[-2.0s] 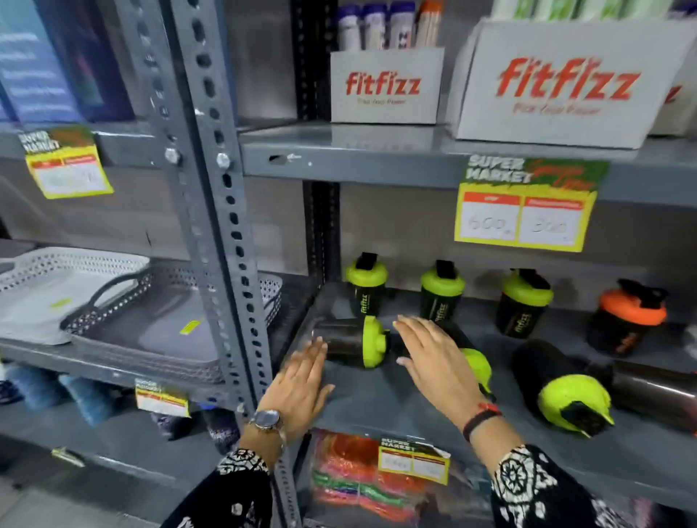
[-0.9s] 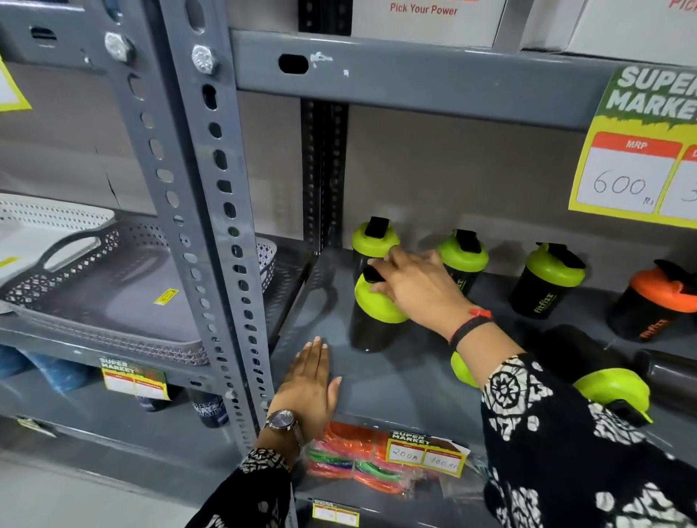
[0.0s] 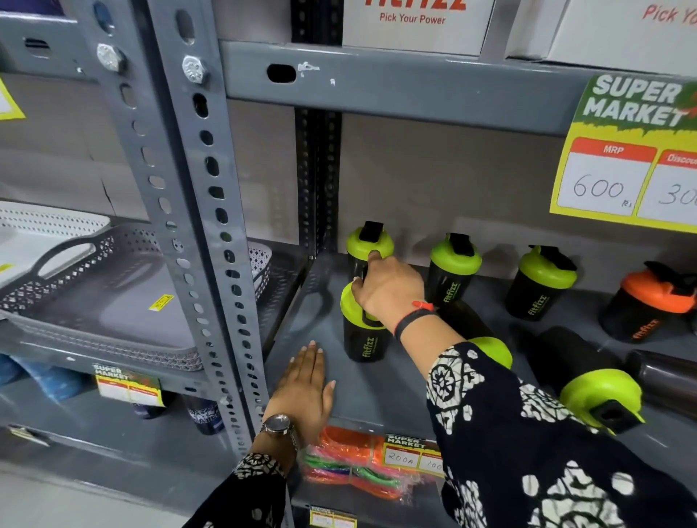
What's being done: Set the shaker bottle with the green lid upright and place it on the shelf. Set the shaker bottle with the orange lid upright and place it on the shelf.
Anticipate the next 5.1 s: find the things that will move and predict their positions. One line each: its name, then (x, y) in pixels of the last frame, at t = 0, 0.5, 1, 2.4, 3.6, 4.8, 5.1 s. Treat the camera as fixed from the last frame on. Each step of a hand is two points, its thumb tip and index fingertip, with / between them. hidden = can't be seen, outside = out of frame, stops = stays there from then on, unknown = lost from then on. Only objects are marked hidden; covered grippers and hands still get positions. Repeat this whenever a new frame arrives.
black shaker bottle with green lid: (586, 382) (586, 382) (586, 382) (586, 382) (584, 377) (582, 364) (590, 364)
left hand: (329, 381)/(317, 338) (334, 371)/(315, 341) (426, 391)/(408, 372) (433, 398)/(414, 351) (564, 411)/(507, 384) (545, 417)/(518, 368) (573, 425)/(522, 372)
right hand: (359, 271)/(375, 261) (349, 259)/(386, 257) (470, 391)/(506, 377) (465, 297)/(482, 285) (615, 433)/(626, 415) (599, 323)/(612, 310) (645, 313)/(654, 314)

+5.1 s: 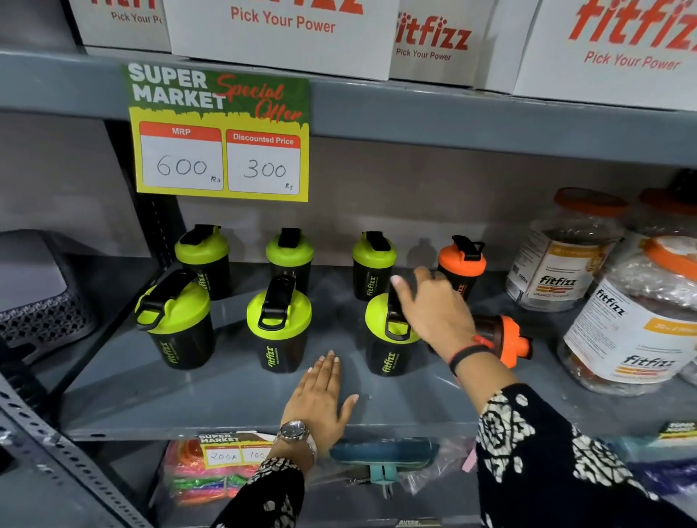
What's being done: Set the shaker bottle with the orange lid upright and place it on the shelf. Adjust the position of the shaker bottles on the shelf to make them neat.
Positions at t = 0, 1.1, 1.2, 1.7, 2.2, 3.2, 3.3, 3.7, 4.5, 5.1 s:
black shaker bottle with orange lid: (492, 339) (501, 322) (505, 322) (501, 326) (493, 334) (495, 332) (496, 331) (495, 330) (497, 336) (497, 336)
left hand: (362, 388)/(338, 349) (463, 388)/(435, 348) (469, 389)/(436, 348) (471, 393)/(436, 349) (468, 390)/(435, 351) (412, 371)/(360, 335) (409, 369)/(368, 342) (405, 369)/(364, 344) (400, 378)/(359, 355) (397, 377)/(359, 355)
right hand: (407, 279)/(424, 278) (520, 311)/(517, 288) (505, 301)/(496, 277) (504, 303)/(489, 281) (488, 290)/(501, 281) (470, 369)/(498, 347) (470, 366)/(498, 350) (469, 361)/(496, 350) (466, 369)/(495, 359) (466, 369)/(494, 359)

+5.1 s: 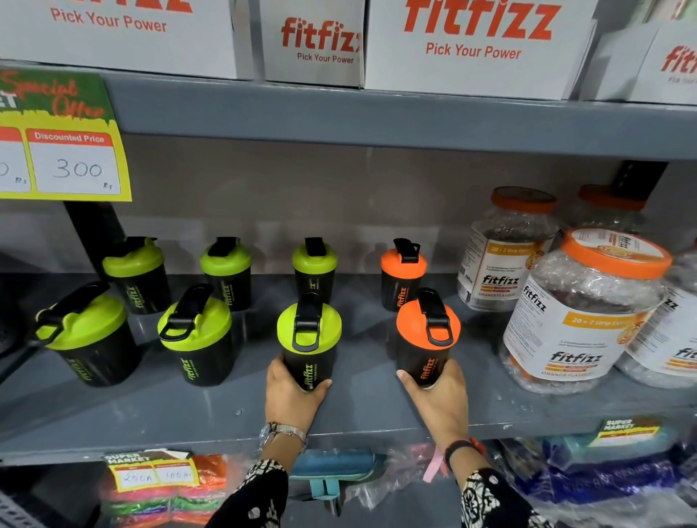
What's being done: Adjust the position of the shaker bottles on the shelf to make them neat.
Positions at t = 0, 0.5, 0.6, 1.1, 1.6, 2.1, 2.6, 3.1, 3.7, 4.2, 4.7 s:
black shaker bottle with green lid: (93, 337) (93, 337) (93, 337) (93, 337) (93, 337) (92, 337) (81, 347) stops
left hand: (328, 385)/(290, 363) (328, 385)/(289, 364) (328, 385)/(288, 364) (318, 410)/(264, 369) (133, 413)/(83, 397) (132, 375)/(79, 351) (116, 387)/(76, 373) (113, 400)/(71, 381) (106, 393)/(69, 378) (107, 396)/(71, 378) (104, 403)/(37, 376)
right hand: (398, 373)/(429, 362) (399, 374)/(429, 362) (399, 374)/(429, 362) (402, 394)/(462, 378) (217, 419)/(257, 396) (159, 377)/(232, 347) (168, 380)/(225, 363) (162, 389)/(221, 368) (168, 381)/(224, 367) (168, 382)/(221, 367) (156, 387)/(232, 356)

